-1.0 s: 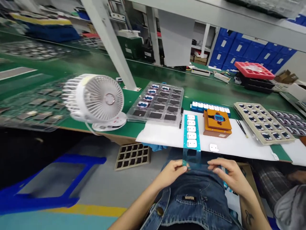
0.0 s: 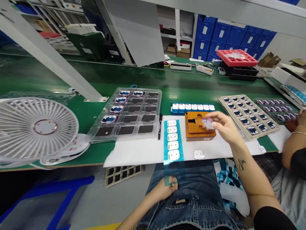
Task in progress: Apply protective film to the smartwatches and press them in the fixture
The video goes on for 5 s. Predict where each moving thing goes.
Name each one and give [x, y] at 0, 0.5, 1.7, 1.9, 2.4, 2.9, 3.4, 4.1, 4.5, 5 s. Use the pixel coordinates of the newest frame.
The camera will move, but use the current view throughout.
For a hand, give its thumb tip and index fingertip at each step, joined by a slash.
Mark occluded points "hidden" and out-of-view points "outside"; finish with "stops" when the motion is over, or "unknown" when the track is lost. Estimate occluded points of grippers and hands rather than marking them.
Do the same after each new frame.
pink smartwatch body: [208, 123] [189, 156] [192, 154] [192, 155] [187, 153] [185, 155] [188, 157] [179, 94] [171, 97] [171, 97]
white film backing liner: hidden [189, 156] [192, 154] [192, 155] [187, 154] [185, 155] [223, 135] hidden hidden hidden
right hand: [208, 125]/[203, 120] [184, 158]/[183, 143] [188, 153]/[189, 149] [189, 153]/[188, 150] [190, 154]/[190, 154] [187, 156]/[190, 155] [225, 140]/[221, 139] [240, 171]/[239, 174] [233, 175]/[232, 177] [183, 176]/[180, 177]

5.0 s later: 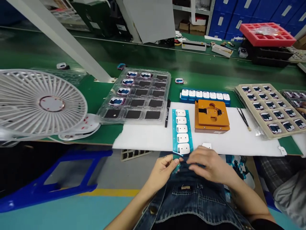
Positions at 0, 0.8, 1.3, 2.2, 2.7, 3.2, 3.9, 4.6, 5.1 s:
black adhesive film piece with white backing: [183, 149] [215, 111] [211, 112] stops
black marker pen: [167, 113] [167, 113] [167, 113] [175, 115] [176, 99] [184, 99] [194, 98] [189, 102] [189, 102]
left hand: [180, 158]/[182, 162] [177, 161]/[180, 158] [178, 162]/[176, 167] [167, 125]/[165, 125] [160, 91]/[161, 92] [172, 94]/[172, 97] [186, 100]/[186, 98] [174, 162]/[171, 170] unknown
right hand: [190, 169]/[186, 169] [216, 109]/[216, 112] [215, 113]/[213, 115] [212, 142]/[208, 143] [217, 139]/[213, 140] [222, 103]/[218, 95] [218, 102]/[212, 96] [239, 88]/[233, 85] unknown

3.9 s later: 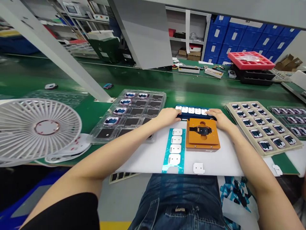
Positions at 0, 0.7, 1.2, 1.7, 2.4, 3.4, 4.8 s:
black marker pen: [187, 116] [183, 120] stops
small clear plastic scrap: hidden hidden hidden hidden hidden [210, 216] [185, 212]
left hand: [179, 118]/[180, 116] [163, 188]/[159, 197] unknown
right hand: [211, 119]/[205, 113] [226, 108]/[220, 106] unknown

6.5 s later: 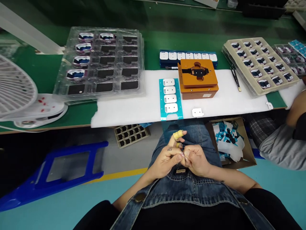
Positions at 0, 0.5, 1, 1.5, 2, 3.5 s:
small clear plastic scrap: [184, 154] [180, 157] [179, 160] [176, 150] hidden [190, 150]
left hand: [183, 155]/[184, 167] [181, 156]/[178, 167] [182, 159]/[181, 175] [171, 149]/[179, 155] [175, 150]/[180, 155] [186, 149]/[190, 150]
right hand: [184, 151]/[188, 164] [176, 163]/[190, 165] [177, 163]/[183, 173] [189, 138]/[188, 148] [177, 153]/[185, 157] [189, 147]/[196, 158]

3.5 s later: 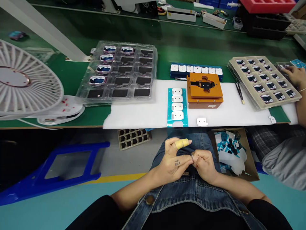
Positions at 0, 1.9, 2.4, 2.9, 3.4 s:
left hand: [190, 157]/[193, 158] [182, 141]/[179, 141] unknown
right hand: [192, 155]/[198, 167] [226, 146]/[227, 147] unknown

